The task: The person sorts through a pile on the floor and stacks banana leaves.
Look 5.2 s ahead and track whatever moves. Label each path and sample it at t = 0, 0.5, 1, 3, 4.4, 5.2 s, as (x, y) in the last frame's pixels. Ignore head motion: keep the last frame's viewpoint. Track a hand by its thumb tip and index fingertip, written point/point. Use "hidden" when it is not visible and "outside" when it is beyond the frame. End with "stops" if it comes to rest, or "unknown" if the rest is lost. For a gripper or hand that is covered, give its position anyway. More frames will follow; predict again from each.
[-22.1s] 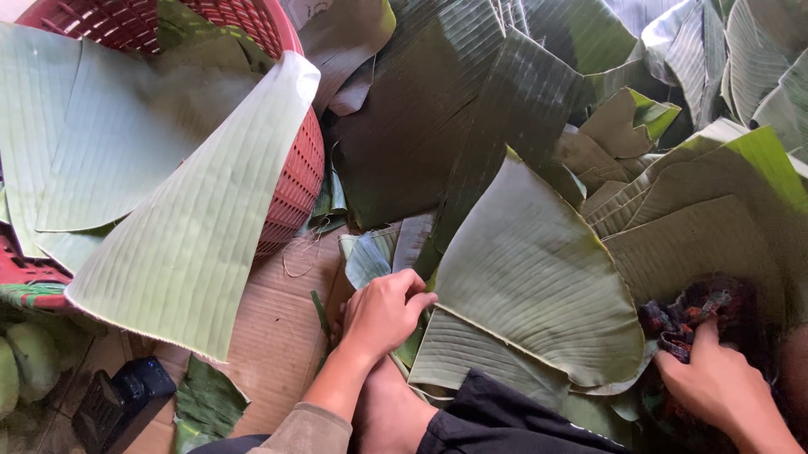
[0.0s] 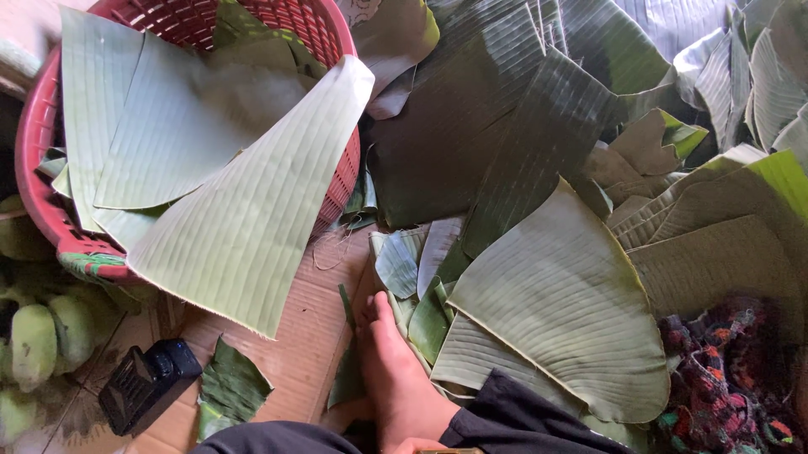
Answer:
rounded triangular banana leaf piece: (562, 306) (562, 306) (562, 306) (562, 306) (548, 299) (546, 301)

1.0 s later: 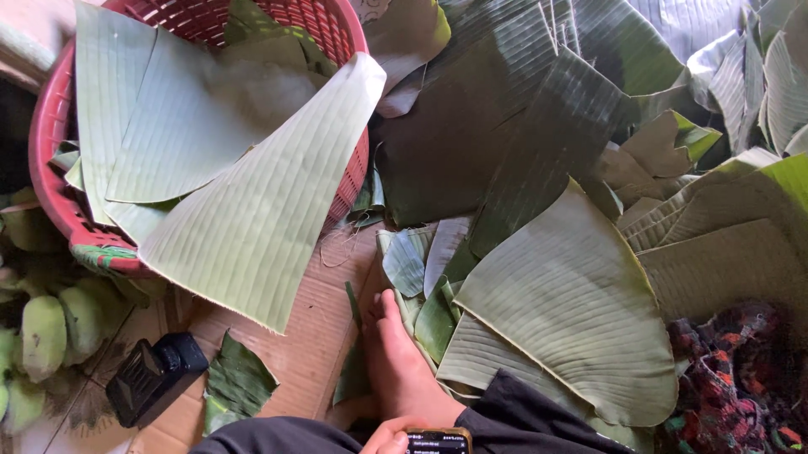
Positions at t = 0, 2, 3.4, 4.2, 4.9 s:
rounded triangular banana leaf piece: (571, 306) (571, 306) (550, 297) (548, 299) (553, 303)
smartphone: (438, 443) hidden hidden outside (451, 452)
right hand: (398, 343)/(380, 312) (718, 413)/(712, 374) outside outside/(472, 448) (481, 451)/(469, 437)

